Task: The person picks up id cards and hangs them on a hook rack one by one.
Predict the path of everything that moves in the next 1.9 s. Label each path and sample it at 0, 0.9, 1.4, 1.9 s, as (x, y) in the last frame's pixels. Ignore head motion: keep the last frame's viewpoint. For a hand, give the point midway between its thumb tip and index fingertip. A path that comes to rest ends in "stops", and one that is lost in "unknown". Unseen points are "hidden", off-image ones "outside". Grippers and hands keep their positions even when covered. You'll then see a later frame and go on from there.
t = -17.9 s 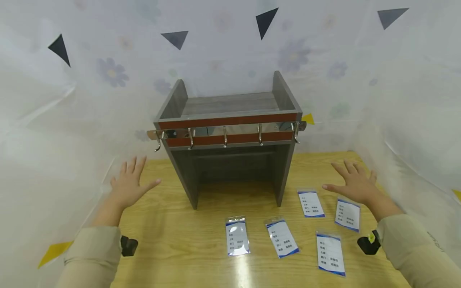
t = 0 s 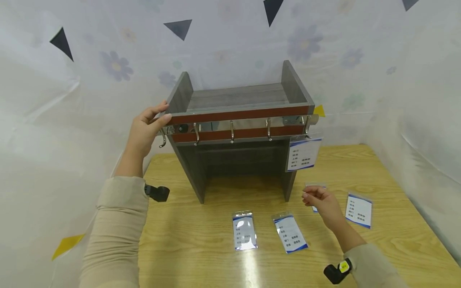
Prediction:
right hand: (305, 194) (296, 206) (293, 210) unknown

